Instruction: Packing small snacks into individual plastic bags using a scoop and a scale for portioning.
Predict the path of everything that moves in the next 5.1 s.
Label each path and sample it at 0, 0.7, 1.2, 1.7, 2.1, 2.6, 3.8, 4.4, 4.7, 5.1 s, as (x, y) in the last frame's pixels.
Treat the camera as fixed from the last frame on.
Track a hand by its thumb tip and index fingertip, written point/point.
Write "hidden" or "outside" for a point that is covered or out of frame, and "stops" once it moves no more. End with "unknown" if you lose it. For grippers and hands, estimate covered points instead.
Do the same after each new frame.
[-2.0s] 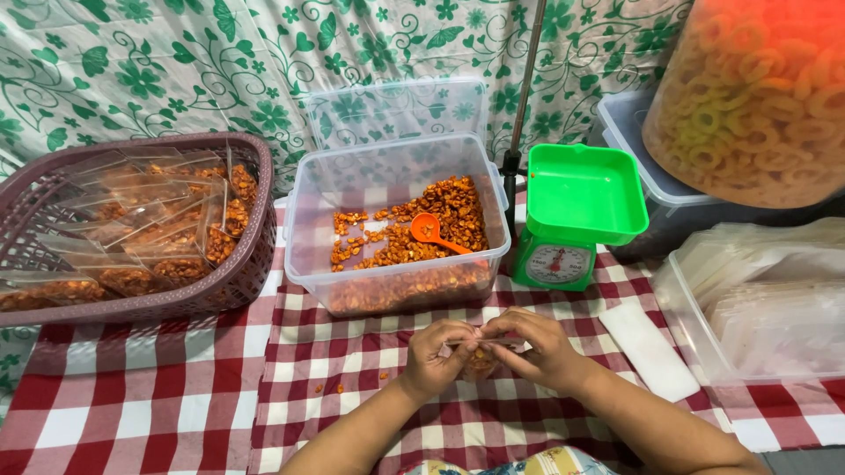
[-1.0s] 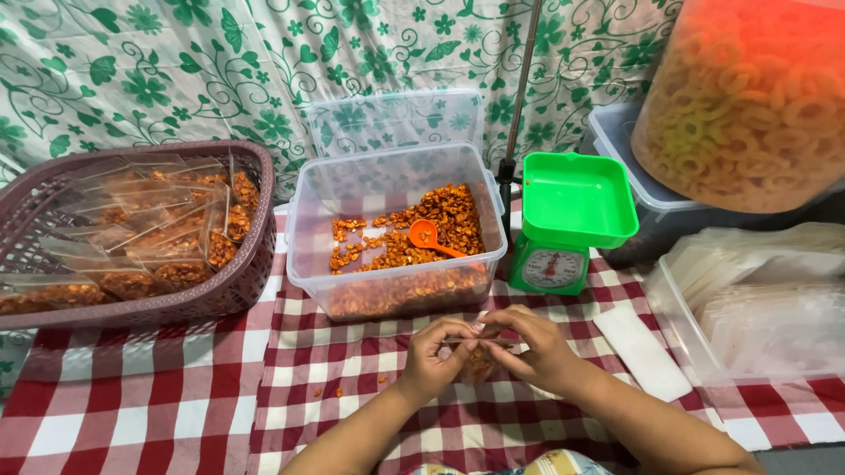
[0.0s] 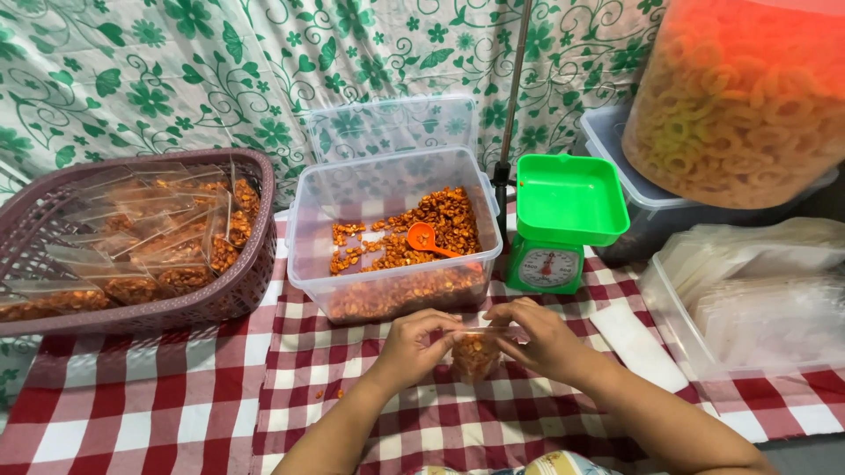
small clear plastic bag of orange snacks: (474, 354) (474, 353) (469, 358) (469, 357) (468, 361) (404, 388) (440, 381) (488, 360) stops
left hand: (462, 338)/(464, 329) (447, 326)/(453, 332) (451, 333)/(454, 329) (447, 331)/(450, 338) (444, 333)/(442, 344) (372, 354)/(388, 359) (403, 345)/(417, 352) (482, 342)/(478, 339) stops
right hand: (489, 341)/(491, 319) (507, 336)/(500, 319) (481, 343)/(477, 330) (483, 336)/(483, 329) (491, 340)/(494, 335) (432, 366)/(439, 353) (458, 362)/(462, 354) (496, 341)/(495, 335) (490, 352)/(493, 339) (489, 351)/(490, 338)

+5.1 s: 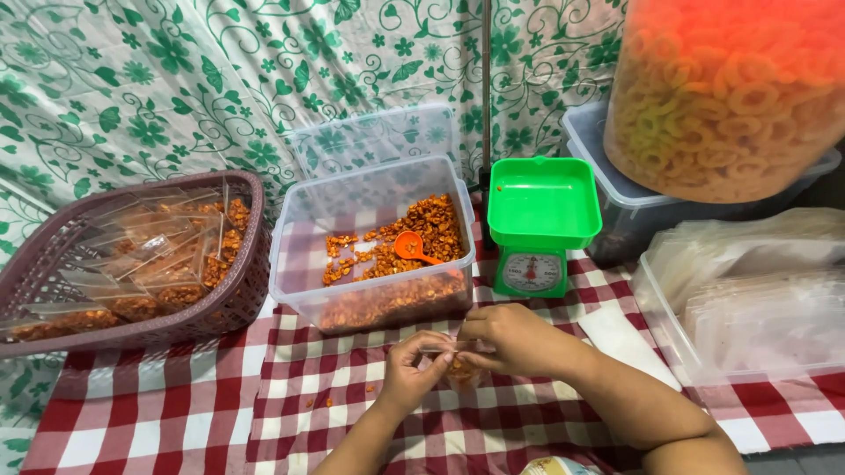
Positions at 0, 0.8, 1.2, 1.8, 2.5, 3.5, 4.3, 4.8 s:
left hand: (452, 354)/(453, 352) (451, 352)/(452, 351) (450, 351)/(452, 350) (451, 350)/(452, 350) (449, 350)/(451, 349) (444, 348)/(450, 347) (439, 346)/(450, 347) (435, 344)/(450, 343)

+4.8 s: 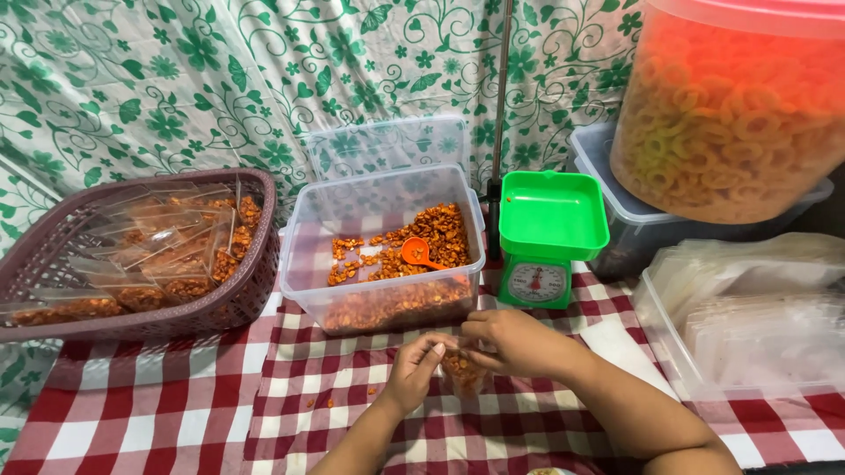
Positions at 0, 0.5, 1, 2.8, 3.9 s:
small clear plastic bag of orange snacks: (462, 369) (465, 372) (459, 370) hidden outside
left hand: (441, 346)/(456, 346) (452, 352)/(457, 345) (468, 376)/(460, 337) (264, 421)/(265, 418) (294, 428)/(291, 423)

